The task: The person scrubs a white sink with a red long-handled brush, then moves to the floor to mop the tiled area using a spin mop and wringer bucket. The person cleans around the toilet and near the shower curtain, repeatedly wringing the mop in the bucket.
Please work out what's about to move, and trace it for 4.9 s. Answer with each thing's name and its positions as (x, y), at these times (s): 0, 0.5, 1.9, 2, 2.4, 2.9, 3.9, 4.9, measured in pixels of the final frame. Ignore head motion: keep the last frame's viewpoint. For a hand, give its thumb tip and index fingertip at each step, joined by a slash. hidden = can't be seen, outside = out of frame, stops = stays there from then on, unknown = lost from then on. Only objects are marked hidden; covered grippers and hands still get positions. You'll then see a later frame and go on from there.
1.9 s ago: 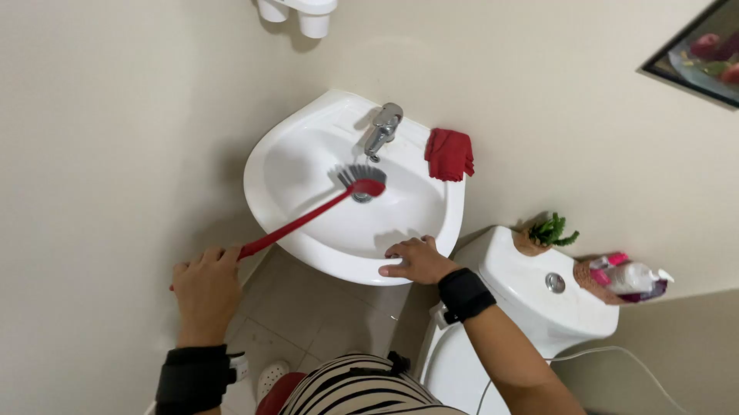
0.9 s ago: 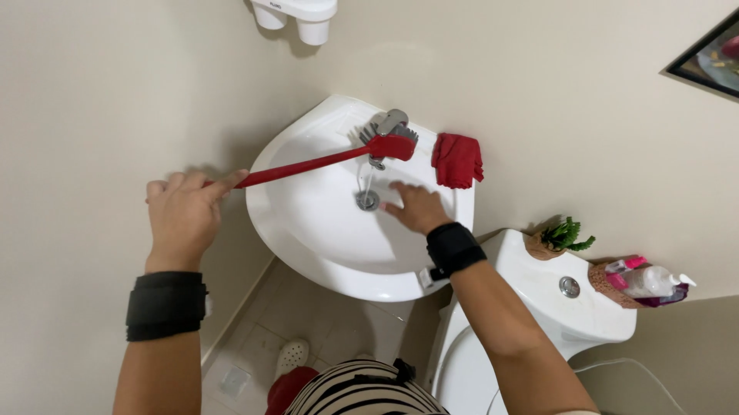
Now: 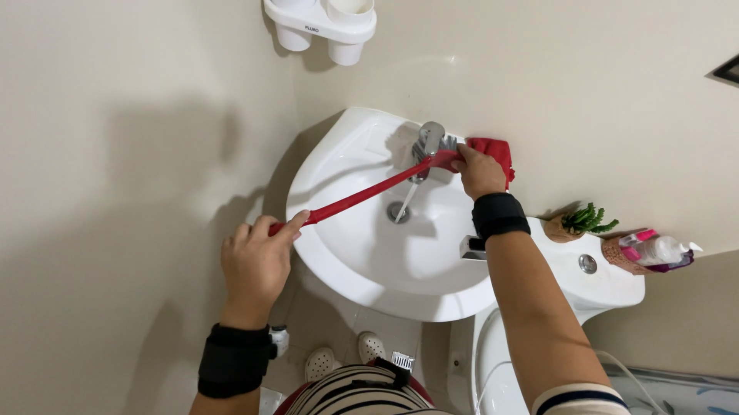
red long-handled brush: (358, 197) (359, 192) (342, 246) (345, 243) (390, 219) (380, 223) (314, 233) (339, 154)
left hand: (291, 234)/(297, 213) (287, 238)/(288, 222) (293, 295)/(278, 282) (295, 295)/(281, 280) (338, 275)/(347, 253) (323, 282)/(329, 258) (245, 295)/(238, 282) (288, 206)/(284, 187)
right hand: (454, 162)/(459, 146) (444, 156)/(450, 143) (418, 200)/(418, 195) (424, 197)/(418, 185) (483, 160)/(464, 144) (457, 179)/(435, 162) (436, 163)/(427, 144) (411, 163)/(414, 125)

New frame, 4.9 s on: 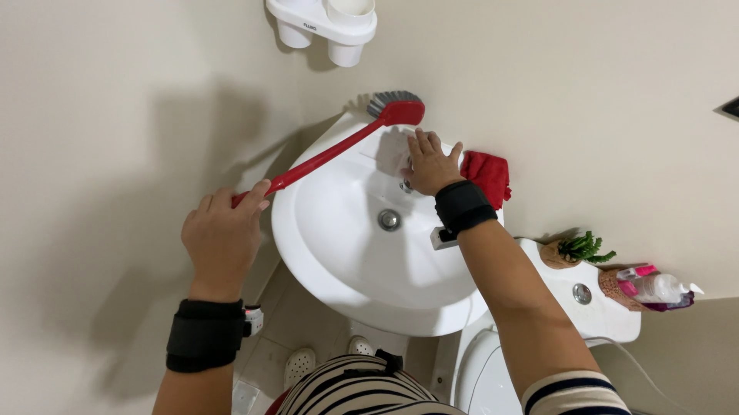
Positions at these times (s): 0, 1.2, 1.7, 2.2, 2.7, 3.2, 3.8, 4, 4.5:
red long-handled brush: (323, 157) (341, 161) (328, 152) (290, 156) (300, 154) (325, 191) (349, 193) (350, 213) (323, 288)
left hand: (266, 204)/(263, 185) (287, 194)/(287, 176) (267, 194)/(267, 173) (239, 197)/(238, 181) (250, 202)/(247, 187) (281, 241)/(280, 220) (319, 230)/(318, 205) (321, 254)/(315, 230) (286, 333)/(292, 308)
right hand: (404, 173)/(411, 135) (399, 156)/(409, 141) (403, 153)/(415, 128) (412, 146)/(407, 115) (408, 157)/(410, 140) (409, 185)/(432, 139) (411, 291)/(425, 243) (413, 299)/(424, 265) (417, 322)/(430, 288)

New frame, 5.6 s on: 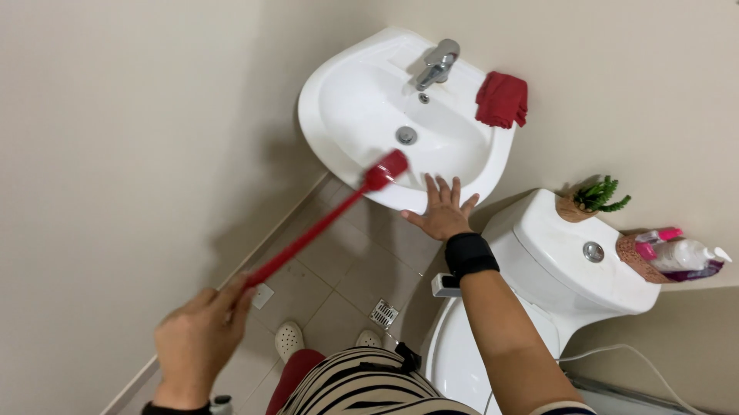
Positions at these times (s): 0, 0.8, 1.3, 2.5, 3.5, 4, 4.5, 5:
red long-handled brush: (312, 233) (322, 215) (413, 232) (274, 200) (283, 252) (212, 328) (187, 371) outside
left hand: (249, 289)/(237, 275) (270, 276)/(259, 260) (346, 271)/(344, 252) (193, 272)/(189, 257) (189, 336)/(173, 326) outside outside outside
right hand: (401, 214)/(429, 177) (446, 239)/(491, 190) (443, 259)/(465, 229) (346, 278)/(357, 246) (340, 277)/(336, 234) (165, 393)/(160, 378) outside/(162, 398) outside

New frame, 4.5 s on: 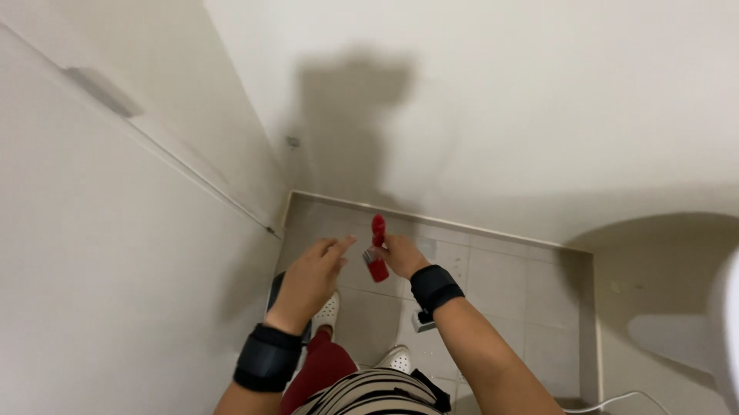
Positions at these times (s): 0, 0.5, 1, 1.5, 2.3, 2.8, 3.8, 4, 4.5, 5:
red long-handled brush: (378, 243) (322, 237) (301, 256) (277, 249) (296, 159) stops
left hand: (343, 262)/(351, 238) (293, 270)/(290, 235) (285, 293)/(259, 272) (281, 301)/(249, 289) (259, 310)/(246, 306) outside outside outside outside unknown
right hand: (372, 248)/(381, 246) (304, 247)/(309, 249) (261, 246)/(273, 243) (233, 244)/(251, 241) (260, 248)/(261, 240) (223, 412)/(221, 400) outside outside outside outside

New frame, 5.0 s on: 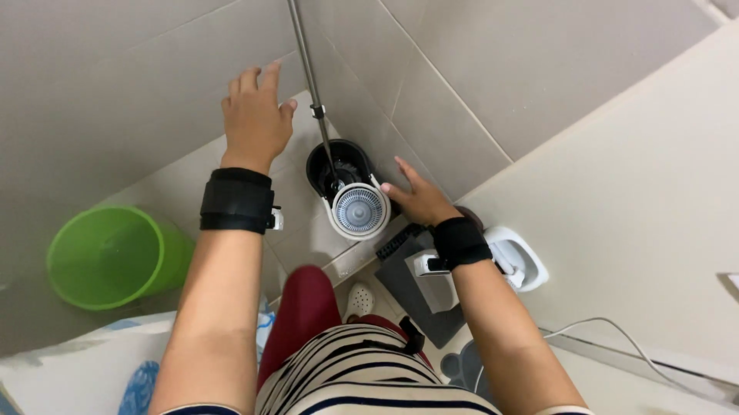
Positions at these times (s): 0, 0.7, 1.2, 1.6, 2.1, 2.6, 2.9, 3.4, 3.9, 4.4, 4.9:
spin mop with metal handle: (307, 63) (307, 63) (307, 63) (300, 51) (347, 76) (355, 101) (382, 87) (455, 251) outside outside outside
left hand: (290, 108)/(274, 66) (293, 30)/outside outside (294, 5)/outside (341, 46)/(342, 27) (323, 47)/(335, 22) (332, 15)/outside (343, 115)/(374, 17) (415, 388)/(498, 371) outside outside
right hand: (385, 188)/(398, 157) (378, 142)/(399, 113) (337, 127)/(362, 123) (334, 143)/(358, 141) (339, 166)/(360, 161) (336, 170)/(358, 160) (344, 170)/(369, 163) (339, 217)/(362, 220) (386, 365)/(411, 368) outside outside

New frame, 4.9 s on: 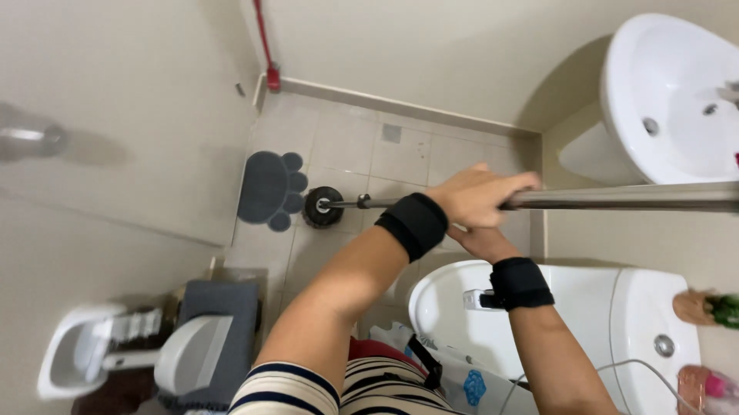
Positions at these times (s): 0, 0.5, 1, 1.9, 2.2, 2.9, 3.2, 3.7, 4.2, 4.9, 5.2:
spin mop with metal handle: (508, 201) (479, 224) (474, 173) (421, 122) (419, 126) (567, 141) (580, 141) (579, 135) (518, 155) (444, 141) (529, 177)
left hand: (496, 213)/(537, 190) (470, 225)/(474, 214) (448, 184)/(460, 171) (414, 137)/(413, 128) (408, 137)/(408, 125) (543, 158)/(558, 157) (549, 158)/(569, 165) (549, 159)/(568, 166) (513, 162)/(521, 153) (424, 150)/(433, 149) (503, 189)/(508, 190)
right hand: (444, 228)/(448, 201) (572, 233)/(606, 202) (601, 165)/(634, 175) (517, 127)/(524, 125) (501, 137)/(505, 127) (675, 161)/(690, 166) (621, 132)/(643, 134) (645, 128)/(651, 135) (684, 217)/(661, 228) (549, 143)/(562, 148) (672, 206)/(677, 218)

